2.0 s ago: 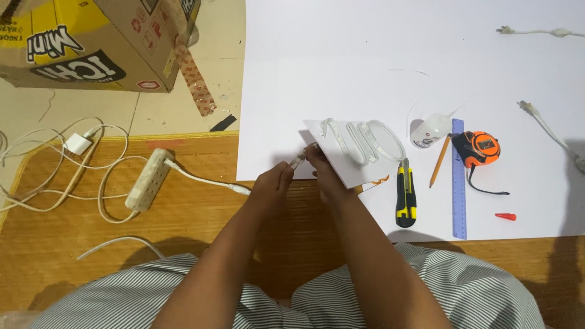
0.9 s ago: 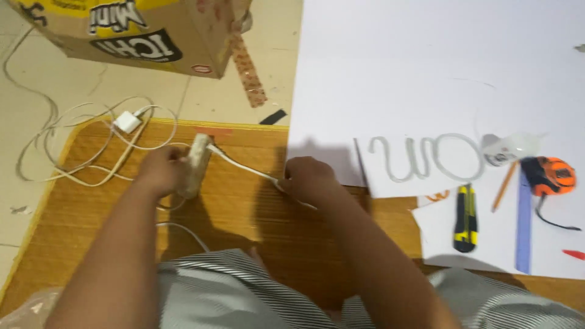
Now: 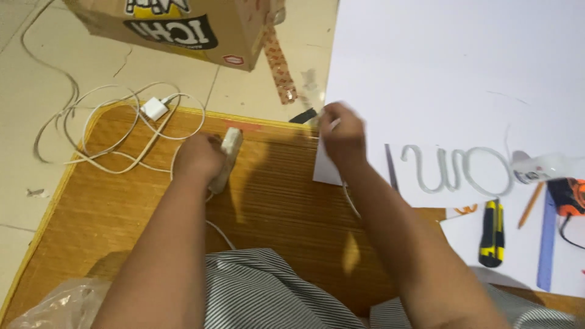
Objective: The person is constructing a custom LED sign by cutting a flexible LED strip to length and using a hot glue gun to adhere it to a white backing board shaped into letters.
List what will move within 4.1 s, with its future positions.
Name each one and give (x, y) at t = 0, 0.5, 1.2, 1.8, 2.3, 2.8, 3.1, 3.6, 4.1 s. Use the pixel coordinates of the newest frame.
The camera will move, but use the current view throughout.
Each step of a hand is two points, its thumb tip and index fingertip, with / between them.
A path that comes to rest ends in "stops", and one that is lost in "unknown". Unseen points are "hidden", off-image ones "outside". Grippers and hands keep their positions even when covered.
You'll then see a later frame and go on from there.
white board with LED strip lettering: (452, 172) (452, 172) (452, 172) (455, 160) (389, 161) (378, 152) (388, 160) (380, 160) (317, 181)
short white power cord with inline module: (344, 181) (449, 150) stops
white power strip: (226, 159) (242, 184) stops
left hand: (222, 157)/(224, 152) (329, 182)/(324, 165) (373, 207)/(364, 192) (368, 187)/(354, 181) (363, 174)/(356, 164) (375, 179)/(392, 186) (390, 186)/(400, 190) (387, 186)/(396, 184) (344, 187)/(333, 191)
right hand: (329, 113)/(324, 109) (426, 189)/(432, 190) (449, 208)/(438, 205) (467, 195)/(467, 194) (494, 182)/(483, 177) (463, 190)/(444, 177) (457, 194)/(457, 186) (444, 201)/(451, 189) (423, 224)/(432, 218)

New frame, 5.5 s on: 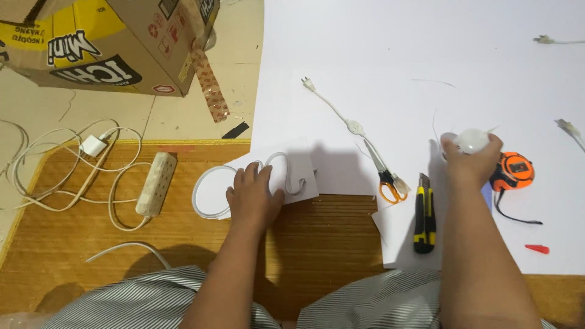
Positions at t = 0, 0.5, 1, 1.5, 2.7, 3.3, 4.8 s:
white board with LED strip lettering: (256, 181) (243, 191) (252, 189) (258, 177) (262, 173) stops
translucent white glue bottle: (470, 142) (385, 137) (363, 197) (346, 208) (336, 202) stops
left hand: (279, 195)/(267, 169) (269, 184)/(255, 183) (284, 171)/(264, 165) (290, 170)/(288, 149) (299, 176)/(294, 163) stops
right hand: (447, 142)/(489, 136) (363, 146)/(400, 122) (361, 206)/(368, 182) (353, 222)/(359, 198) (337, 216)/(349, 193) (338, 214)/(348, 191) (339, 211)/(351, 190)

